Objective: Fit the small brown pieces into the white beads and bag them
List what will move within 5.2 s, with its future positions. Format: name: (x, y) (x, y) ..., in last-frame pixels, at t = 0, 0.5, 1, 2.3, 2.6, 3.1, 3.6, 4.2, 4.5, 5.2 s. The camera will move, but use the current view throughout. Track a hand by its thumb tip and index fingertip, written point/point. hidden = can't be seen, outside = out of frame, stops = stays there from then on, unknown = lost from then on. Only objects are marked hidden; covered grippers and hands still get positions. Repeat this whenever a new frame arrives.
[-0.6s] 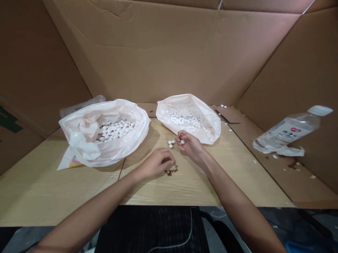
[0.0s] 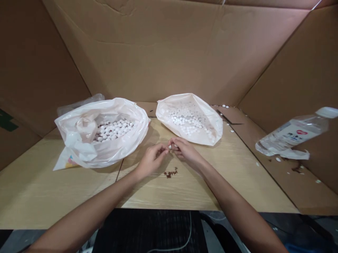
white bead: (170, 147) (170, 148) (169, 148) (168, 146) (167, 146) (167, 146) (178, 142) hidden hidden hidden
small bunch of fitted white beads: (171, 144) (171, 144) (171, 144) (171, 144) (171, 144) (171, 144) (171, 144) (169, 144) (167, 135) (112, 105)
left hand: (169, 150)/(169, 155) (167, 148)/(168, 153) (167, 149)/(167, 154) (168, 149)/(167, 154) (167, 149)/(168, 153) (167, 149)/(167, 154) (164, 144)/(165, 145) (159, 146)/(161, 144) (158, 147)/(161, 146) unknown
right hand: (170, 137)/(169, 145) (167, 140)/(170, 148) (167, 143)/(173, 148) (166, 144)/(172, 149) (166, 144)/(172, 150) (165, 146)/(171, 151) (177, 133)/(180, 138) (166, 145)/(167, 141) (164, 134)/(166, 138) (106, 109)/(109, 108)

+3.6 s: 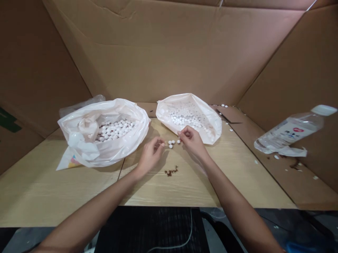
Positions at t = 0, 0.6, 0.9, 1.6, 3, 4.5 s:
small bunch of fitted white beads: (171, 143) (169, 143) (167, 134) (113, 106) hidden hidden
right hand: (177, 132)/(180, 137) (166, 144)/(167, 141) (165, 134)/(166, 137) (108, 109)/(111, 109) (187, 132)/(179, 129) (183, 129)/(183, 128)

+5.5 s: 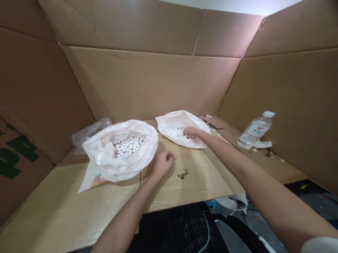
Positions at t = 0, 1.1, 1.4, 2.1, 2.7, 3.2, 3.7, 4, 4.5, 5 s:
small bunch of plain white beads: hidden hidden hidden (188, 131) (180, 142) (178, 146) (178, 150) stops
left hand: (170, 158)/(174, 158) (170, 158)/(174, 159) (171, 158)/(175, 159) (184, 167)/(189, 166) (183, 160)/(185, 162) (177, 153)/(174, 150) (176, 150)/(172, 149) (177, 150)/(171, 148) (177, 150)/(175, 148) (177, 151)/(176, 150)
right hand: (185, 139)/(184, 137) (185, 139)/(185, 137) (185, 138)/(185, 137) (185, 133)/(182, 130) (182, 142)/(178, 138) (179, 147)/(175, 144) (178, 151)/(173, 148) stops

